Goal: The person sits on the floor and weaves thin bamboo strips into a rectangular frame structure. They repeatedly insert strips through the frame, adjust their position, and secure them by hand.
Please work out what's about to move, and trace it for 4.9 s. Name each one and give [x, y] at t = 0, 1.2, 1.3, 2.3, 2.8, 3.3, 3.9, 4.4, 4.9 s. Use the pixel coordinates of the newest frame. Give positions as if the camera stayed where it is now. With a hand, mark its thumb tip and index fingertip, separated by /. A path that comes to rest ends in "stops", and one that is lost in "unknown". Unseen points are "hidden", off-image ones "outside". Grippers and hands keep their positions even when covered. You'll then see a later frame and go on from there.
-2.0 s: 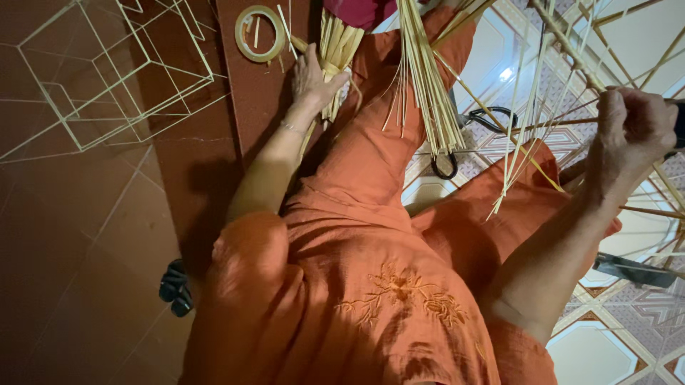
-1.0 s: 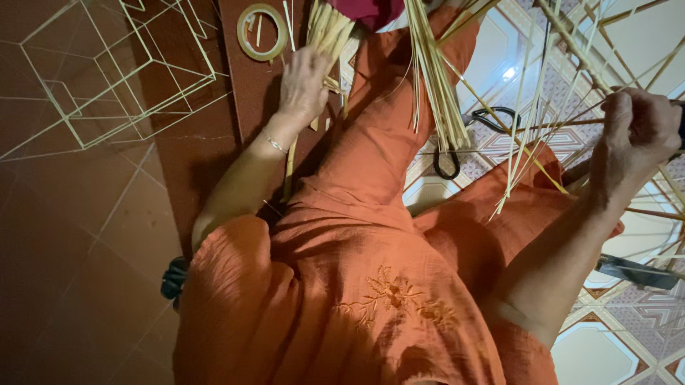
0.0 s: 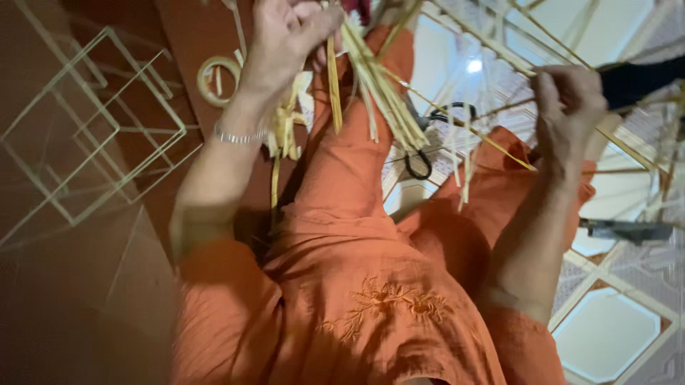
wrapped rectangular basket frame: [535, 80] [546, 98] [545, 98] [546, 99] [540, 97] [532, 98] [530, 100] [531, 102] [539, 100]
flat dried binding strip: [334, 86] [511, 169] [492, 224] [501, 153] [506, 116] [494, 126] [487, 138] [476, 137] [508, 113]
left hand: [337, 12]/[337, 3] [459, 208]/[454, 206] [455, 244]/[455, 243] [512, 109]/[523, 101] [528, 80]/[521, 72] [520, 78]/[513, 72] [515, 83]/[504, 73] [517, 82]/[508, 73] [526, 78]/[537, 62]
right hand: [547, 80]/[541, 76] [535, 80]/[528, 83] [536, 81]/[530, 84] [533, 87]/[534, 82] [530, 89]/[536, 81] [497, 139]/[512, 130] [484, 166]/[484, 170] [481, 129]/[471, 124] [503, 138]/[493, 132]

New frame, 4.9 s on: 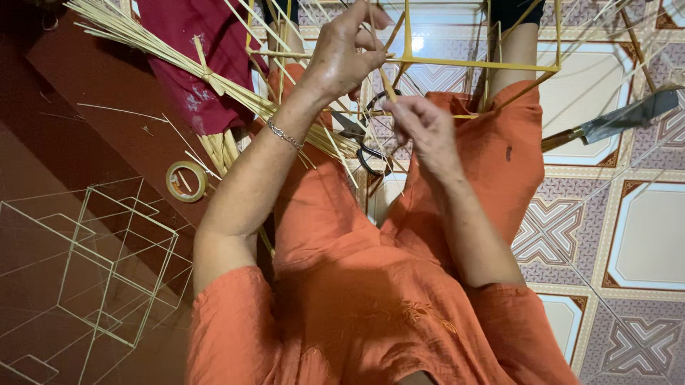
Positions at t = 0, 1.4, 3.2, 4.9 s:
flat dried binding strip: [387, 86] [390, 15] [398, 11] [400, 13]
left hand: [382, 50]/[382, 32] [387, 59]/[384, 57] [384, 66]/[385, 56] [388, 66]/[389, 66]
right hand: [395, 109]/[387, 108] outside unknown

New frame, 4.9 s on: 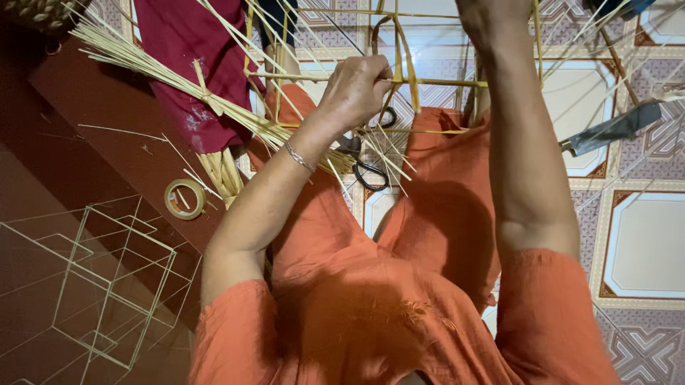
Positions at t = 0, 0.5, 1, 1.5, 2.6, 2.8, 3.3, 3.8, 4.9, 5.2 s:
flat dried binding strip: [394, 27] [400, 77] [397, 60] [418, 106] [492, 28] [483, 52] [432, 87] [452, 43] [450, 47] [418, 86]
left hand: [384, 78]/[385, 78] [378, 79]/[385, 54] [380, 71]/[384, 47] [384, 65]/[382, 49] [390, 70]/[401, 64] [392, 71]/[401, 66] [396, 71]/[412, 44] [396, 69]/[409, 63] [406, 70]/[415, 64] [396, 71]/[409, 67]

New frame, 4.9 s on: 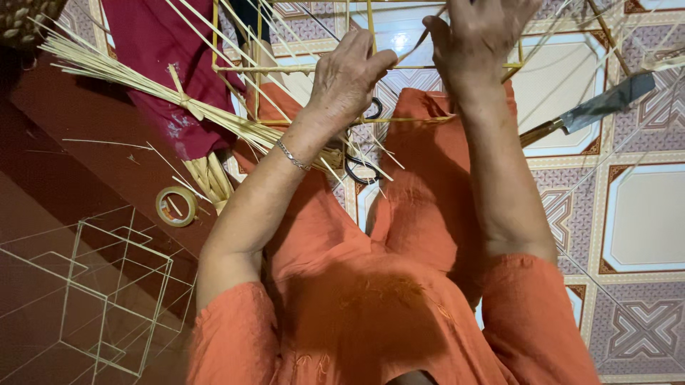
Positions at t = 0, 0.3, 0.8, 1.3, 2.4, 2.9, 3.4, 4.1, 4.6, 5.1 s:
wrapped rectangular basket frame: [370, 62] [367, 61] [371, 76] [381, 66] [380, 66] [377, 68] [372, 63] [376, 60] [372, 56] [371, 57]
flat dried binding strip: [420, 41] [393, 82] [396, 87] [404, 77] [403, 75] [401, 80] [396, 83] [399, 81] [416, 56] [410, 28]
thin pale bamboo stick: hidden hidden hidden [267, 145] [313, 186] [364, 142] [392, 33] [392, 42] [388, 80] [391, 81]
left hand: [380, 66]/[388, 60] [371, 68]/[383, 63] [213, 76]/[213, 70] [241, 131]/[239, 146] [321, 195]/[320, 184] [394, 260]/[403, 252] [384, 1]/[384, 17] outside/[384, 19] [394, 28]/[387, 35] [395, 53]/[392, 44]
right hand: [428, 15]/[448, 0] [400, 98]/[403, 85] [402, 99]/[404, 96] [408, 91]/[409, 91] [407, 91]/[407, 88] [406, 94]/[406, 91] [403, 98]/[404, 94] [402, 101]/[399, 97] [431, 57]/[439, 59] [429, 31]/[432, 32]

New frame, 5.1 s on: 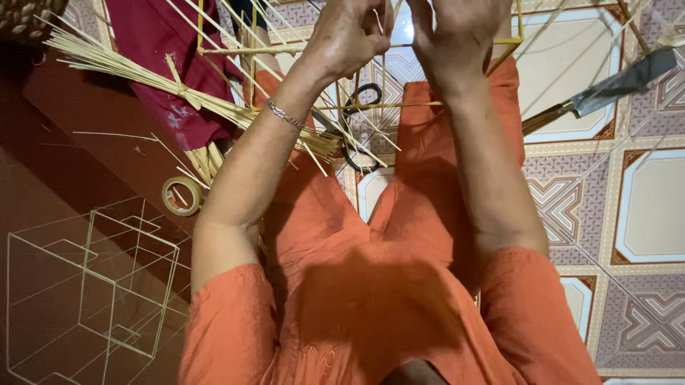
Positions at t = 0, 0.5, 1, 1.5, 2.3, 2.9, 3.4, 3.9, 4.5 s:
flat dried binding strip: [398, 13] [479, 17] [416, 53] [389, 76] [396, 68] [424, 31] outside [422, 64] [414, 62]
thin pale bamboo stick: [382, 70] [381, 70] [380, 72] [392, 17] [384, 5] outside [411, 4] outside outside
left hand: [385, 40]/[381, 30] [385, 39]/[391, 30] [384, 47]/[389, 36] [386, 48]/[384, 45] [387, 33]/[390, 36] [386, 54]/[388, 28] [385, 50]/[393, 45] [385, 50]/[394, 27] [385, 55]/[392, 31]
right hand: [418, 15]/[420, 15] [469, 51]/[491, 33] [420, 59]/[425, 49] [389, 87]/[391, 86] [403, 83]/[395, 93] [436, 17]/[456, 22] [438, 9]/[452, 2] [451, 55]/[451, 57] [424, 74]/[433, 61]

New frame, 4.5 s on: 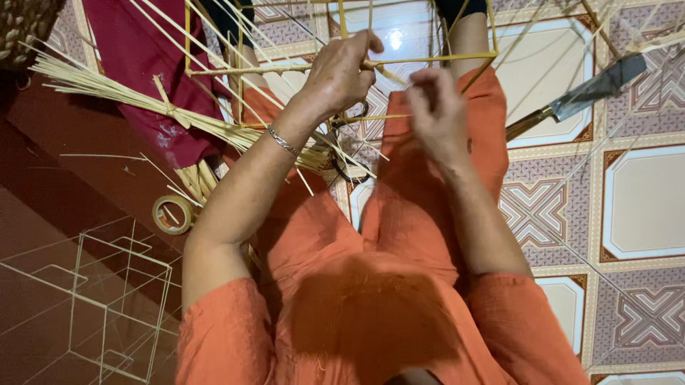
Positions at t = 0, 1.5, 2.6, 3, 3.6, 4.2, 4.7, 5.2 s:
thin pale bamboo stick: hidden hidden [241, 152] [259, 168] [310, 193] [317, 141] [378, 49] [377, 35]
left hand: [367, 72]/[373, 49] [168, 116]/[162, 110] [220, 145]/[225, 147] [239, 159]/[241, 161] [369, 242]/[369, 237] [365, 175]/[367, 146] [372, 7]/[373, 20] [359, 0]/[358, 18]
right hand: [405, 89]/[413, 76] [403, 95]/[401, 85] [405, 91]/[402, 85] [402, 91]/[400, 86] [399, 90]/[397, 86] [394, 95]/[394, 88] [393, 97]/[392, 97] [388, 99]/[382, 98]

